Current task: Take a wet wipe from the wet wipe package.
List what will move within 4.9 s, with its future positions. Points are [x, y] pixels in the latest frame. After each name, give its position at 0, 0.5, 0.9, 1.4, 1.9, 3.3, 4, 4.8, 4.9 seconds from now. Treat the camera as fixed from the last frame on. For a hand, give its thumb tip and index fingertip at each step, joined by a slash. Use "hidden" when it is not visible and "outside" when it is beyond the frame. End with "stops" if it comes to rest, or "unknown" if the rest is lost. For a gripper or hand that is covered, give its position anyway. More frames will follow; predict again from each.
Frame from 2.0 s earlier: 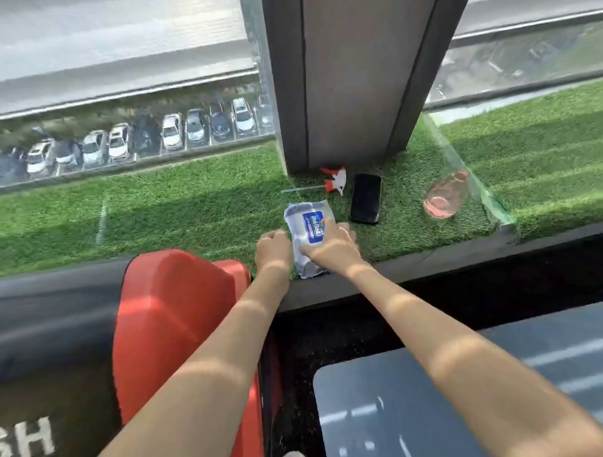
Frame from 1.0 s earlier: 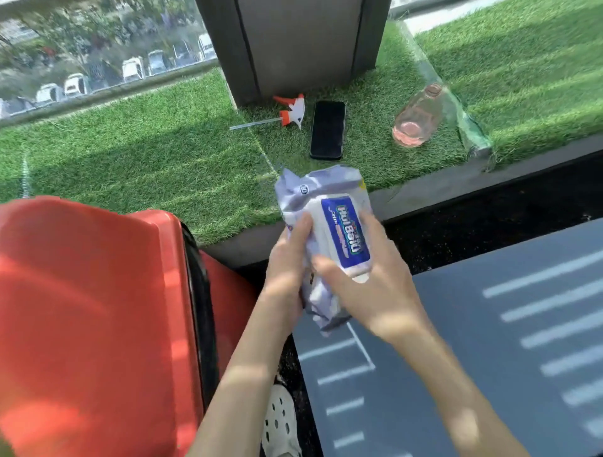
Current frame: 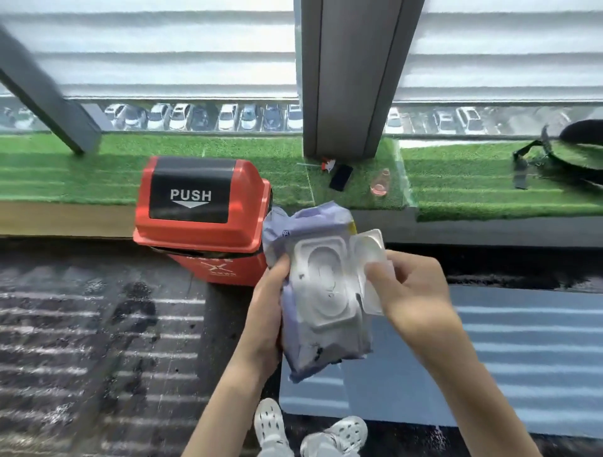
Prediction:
purple and white wet wipe package: [318, 287] [295, 303] [300, 304] [293, 320] [299, 320] [301, 320] [293, 320] [285, 301] [283, 300]
white wet wipe: hidden hidden [304, 270] hidden hidden [313, 275] [328, 277] [371, 305] [374, 309]
left hand: [299, 251]/[312, 254] [263, 267]/[303, 269] [265, 266]/[301, 268] [259, 284]/[298, 284] [275, 283]/[301, 287] [271, 289]/[304, 289] [264, 289]/[293, 290] [243, 269]/[280, 262] [242, 266]/[279, 261]
right hand: [356, 257]/[383, 292] [301, 319]/[296, 287] [313, 253]/[312, 254] [293, 313]/[285, 308] [300, 304]/[301, 313] [306, 308]/[310, 326] [371, 207]/[366, 232] [341, 249]/[354, 263] [342, 252]/[345, 280]

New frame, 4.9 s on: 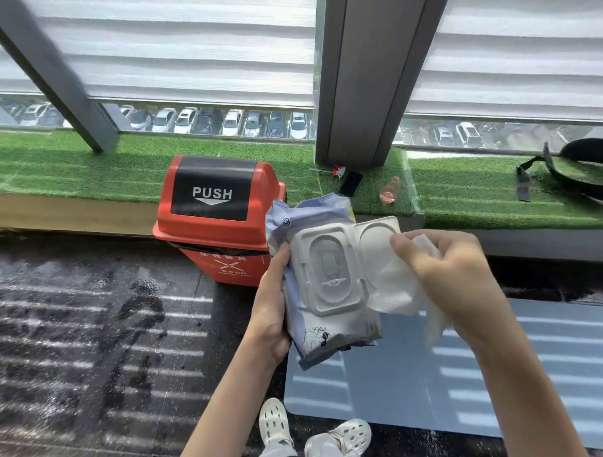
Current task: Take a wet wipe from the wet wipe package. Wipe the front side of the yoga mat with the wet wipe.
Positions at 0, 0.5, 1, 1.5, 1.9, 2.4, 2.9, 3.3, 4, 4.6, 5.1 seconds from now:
purple and white wet wipe package: [325, 278] [331, 275] [342, 233] [324, 193] [322, 190] [318, 192] [318, 192] [318, 192] hidden hidden hidden
white wet wipe: [415, 281] [391, 242] [376, 216] [353, 187] [340, 195] [349, 204] [368, 270] [342, 289] [321, 306] [326, 316] [323, 322]
left hand: [293, 244]/[319, 245] [313, 244]/[336, 251] [347, 215]/[341, 216] [328, 178]/[319, 192] [319, 179]/[316, 190] [338, 189]/[353, 199] [363, 263]/[362, 265] [336, 281]/[339, 279] [321, 317]/[323, 298] [325, 312]/[324, 306] [320, 321]/[324, 314]
right hand: [386, 232]/[387, 257] [338, 274]/[331, 256] [386, 199]/[373, 189] [360, 182]/[351, 177] [345, 192]/[340, 189] [356, 201]/[348, 195] [375, 268]/[375, 263] [353, 286]/[351, 282] [327, 314]/[325, 295] [330, 312]/[332, 311] [328, 338]/[320, 316]

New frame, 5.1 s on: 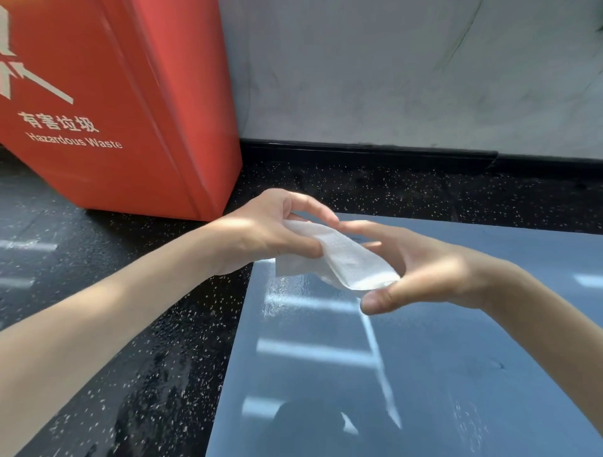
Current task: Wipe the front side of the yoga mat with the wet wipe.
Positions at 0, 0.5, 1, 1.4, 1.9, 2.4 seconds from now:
white wet wipe: [337, 258] [321, 279] [334, 238] [320, 248] [302, 262] [267, 216]
left hand: [323, 257]/[339, 230] [300, 274]/[333, 243] [330, 224]/[312, 233] [309, 243]/[308, 238] [279, 264]/[299, 257] [258, 281]/[261, 232]
right hand: [363, 318]/[323, 238] [327, 316]/[314, 254] [346, 263]/[313, 238] [329, 249]/[312, 243] [294, 257]/[301, 238] [266, 224]/[274, 232]

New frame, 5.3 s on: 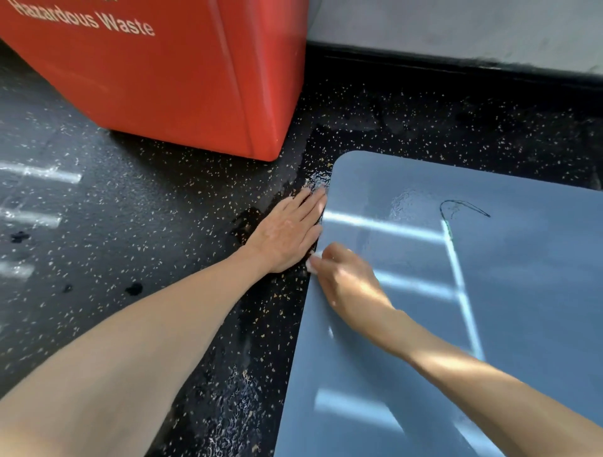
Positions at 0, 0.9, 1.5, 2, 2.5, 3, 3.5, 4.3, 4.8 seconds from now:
white wet wipe: [313, 263] [296, 361] [286, 406] outside outside outside outside [325, 405] [345, 313]
left hand: [320, 222]/[323, 191] [303, 315]/[305, 269] [302, 313]/[301, 270] [302, 331]/[297, 287] [299, 414]/[292, 354] [302, 421]/[294, 354] [301, 417]/[295, 352] [314, 359]/[302, 307] [330, 254]/[321, 219]
right hand: [323, 261]/[317, 259] [297, 361]/[307, 369] [283, 411]/[303, 413] outside outside outside outside [323, 407]/[336, 412] [342, 316]/[355, 322]

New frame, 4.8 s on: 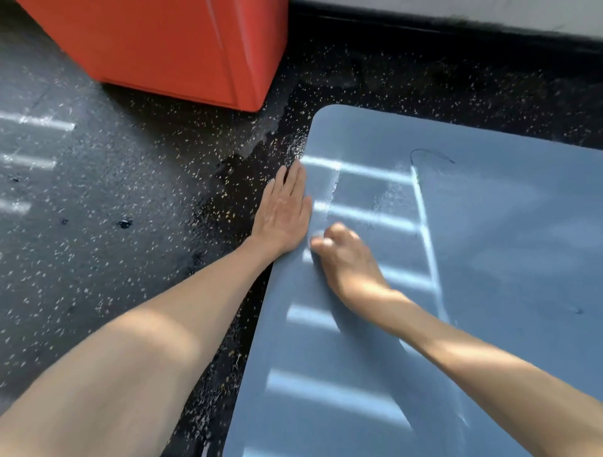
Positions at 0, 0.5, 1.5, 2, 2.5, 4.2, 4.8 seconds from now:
white wet wipe: [317, 239] [339, 178] [357, 127] [365, 105] [375, 115] [366, 217] [364, 272]
left hand: [306, 193]/[299, 162] [318, 191]/[316, 163] [316, 191]/[317, 165] [316, 189]/[317, 161] [316, 190]/[317, 162] [317, 192]/[316, 165] [324, 210]/[314, 183]
right hand: [314, 242]/[325, 248] [339, 173]/[345, 180] unknown

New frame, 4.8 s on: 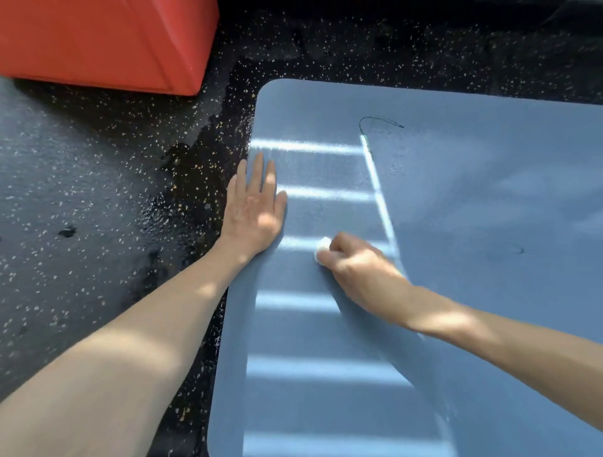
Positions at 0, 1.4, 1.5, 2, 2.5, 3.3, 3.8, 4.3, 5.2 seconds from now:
white wet wipe: [323, 248] [314, 451] [322, 429] outside [351, 397] [359, 255] [354, 227] [367, 103] [424, 75]
left hand: [278, 192]/[266, 165] [293, 310]/[283, 270] [293, 311]/[283, 271] [293, 311]/[283, 271] [304, 301]/[286, 266] [326, 203]/[324, 174] stops
right hand: [323, 262]/[327, 265] outside/[323, 453] [328, 437]/[334, 440] outside [356, 416]/[347, 406] [375, 261]/[362, 269] [366, 232]/[360, 237] [377, 106]/[370, 110] [421, 68]/[413, 70]

